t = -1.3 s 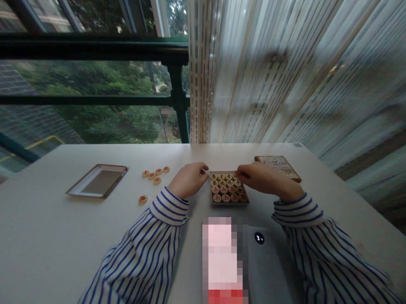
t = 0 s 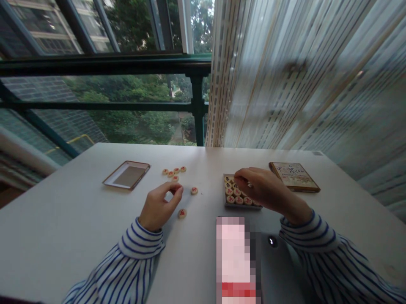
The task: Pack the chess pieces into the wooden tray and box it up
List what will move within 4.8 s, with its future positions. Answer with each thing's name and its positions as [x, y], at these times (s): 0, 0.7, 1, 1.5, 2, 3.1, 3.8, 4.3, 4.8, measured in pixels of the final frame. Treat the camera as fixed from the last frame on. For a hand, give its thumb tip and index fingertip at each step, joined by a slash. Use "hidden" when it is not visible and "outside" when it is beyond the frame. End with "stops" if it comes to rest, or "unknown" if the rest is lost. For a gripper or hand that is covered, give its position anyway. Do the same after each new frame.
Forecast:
round wooden chess piece with red character: [182, 214] [182, 214] [182, 213] [183, 212] [183, 213] [190, 206] [194, 205] stops
left hand: [181, 191]/[182, 190] [178, 200]/[180, 198] [184, 210]/[185, 204] [186, 219]/[187, 207] [186, 216]/[187, 208] [192, 211]/[193, 198] [194, 211]/[197, 200] [194, 204]/[196, 201] [194, 202]/[196, 199]
right hand: [238, 180]/[237, 182] [216, 189]/[214, 190] [204, 201]/[200, 198] [202, 210]/[199, 208] [203, 212]/[199, 209] [199, 207]/[196, 208] [198, 204]/[195, 209] [199, 204]/[196, 208] [199, 202]/[196, 205]

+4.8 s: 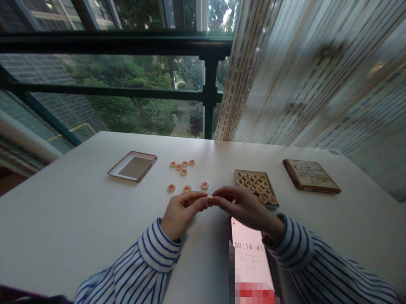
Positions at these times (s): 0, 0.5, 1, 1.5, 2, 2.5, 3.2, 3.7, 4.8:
round wooden chess piece with red character: [210, 201] [209, 197] [217, 191] [230, 180] [238, 186] [239, 191] stops
left hand: [208, 199]/[209, 196] [204, 196]/[205, 192] [212, 189]/[213, 186] [226, 175]/[227, 175] [233, 184]/[232, 182] [237, 189]/[236, 187] [239, 191]/[237, 186] [240, 193]/[236, 193] [239, 191]/[238, 189]
right hand: [214, 199]/[209, 202] [215, 198]/[210, 197] [222, 191]/[217, 190] [234, 180]/[230, 179] [243, 188]/[238, 182] [245, 192]/[235, 188] [247, 191]/[239, 189] [247, 197]/[239, 194] [246, 199]/[242, 194]

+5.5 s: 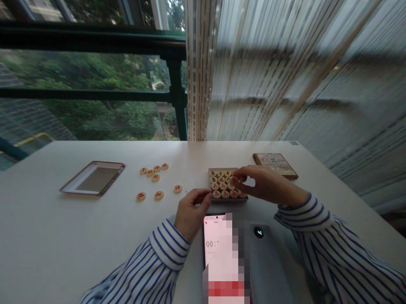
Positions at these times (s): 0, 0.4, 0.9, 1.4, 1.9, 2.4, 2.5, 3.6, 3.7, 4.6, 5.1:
right hand: [236, 184]/[234, 180] [241, 182]/[241, 180] [241, 184]/[241, 182] [240, 185]/[240, 185] [239, 185]/[239, 185] [239, 185]/[239, 184] [240, 185]/[238, 183] [242, 187]/[238, 187] [242, 186]/[238, 187] [241, 186]/[238, 184] [246, 182]/[241, 180]

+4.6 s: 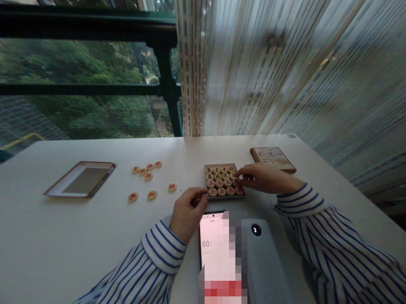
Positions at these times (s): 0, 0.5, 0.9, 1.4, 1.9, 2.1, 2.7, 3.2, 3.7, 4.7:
left hand: [207, 196]/[208, 193] [207, 197]/[208, 191] [207, 198]/[209, 191] [208, 195]/[208, 190] [206, 193]/[207, 190] [206, 193]/[207, 190] [180, 171]/[180, 167] [143, 150]/[144, 148] [148, 153]/[149, 149] [155, 166]/[153, 165]
right hand: [238, 182]/[235, 180] [243, 178]/[238, 176] [243, 178]/[237, 176] [243, 174]/[239, 173] [242, 170]/[240, 170] [242, 167]/[240, 167] [235, 161]/[231, 161] [201, 145]/[199, 146] [181, 141]/[178, 141] [178, 162]/[177, 164]

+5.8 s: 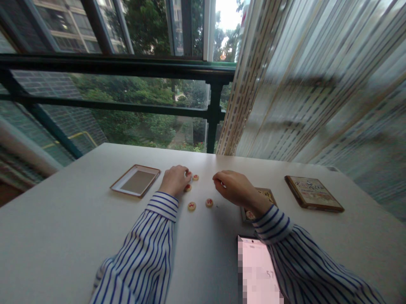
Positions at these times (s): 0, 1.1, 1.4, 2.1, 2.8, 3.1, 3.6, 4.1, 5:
round wooden chess piece with red character: [188, 173] [199, 166] [205, 168] [225, 177] [236, 181] [238, 183] [242, 184] stops
left hand: [191, 174]/[189, 173] [200, 169]/[199, 165] [206, 170]/[206, 166] [226, 181]/[226, 173] [237, 186]/[236, 177] [240, 188]/[238, 179] [239, 179]/[239, 179] [240, 181]/[238, 182] [240, 183]/[239, 183]
right hand: [217, 181]/[216, 183] [231, 181]/[226, 180] [239, 186]/[233, 184] [244, 184]/[240, 184] [241, 185]/[238, 182] [242, 185]/[238, 181] [244, 184]/[239, 181] [245, 183]/[239, 182] [248, 186]/[241, 184]

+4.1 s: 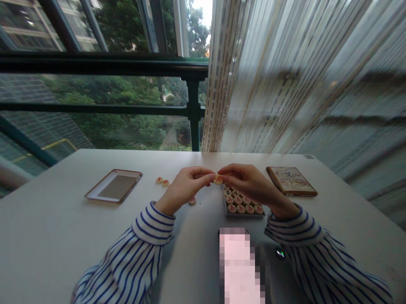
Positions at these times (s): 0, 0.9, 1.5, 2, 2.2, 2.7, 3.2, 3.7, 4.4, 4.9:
round wooden chess piece with red character: [218, 179] [219, 180] [220, 181] [222, 182] [223, 183] [227, 184] [227, 186] [229, 187] [245, 187] [254, 188]
left hand: [216, 176]/[217, 177] [216, 177]/[218, 177] [218, 178]/[219, 179] [226, 184]/[223, 184] [226, 182]/[223, 183] [226, 181]/[225, 183] [227, 181]/[230, 184] [229, 184]/[231, 185] [230, 195]/[228, 189] [232, 215]/[230, 190]
right hand: [221, 177]/[217, 177] [224, 180]/[219, 178] [225, 181]/[220, 178] [227, 183]/[220, 182] [229, 182]/[221, 183] [236, 184]/[227, 182] [230, 191]/[226, 186] [233, 191]/[226, 187] [247, 191]/[243, 190] [254, 190]/[253, 191]

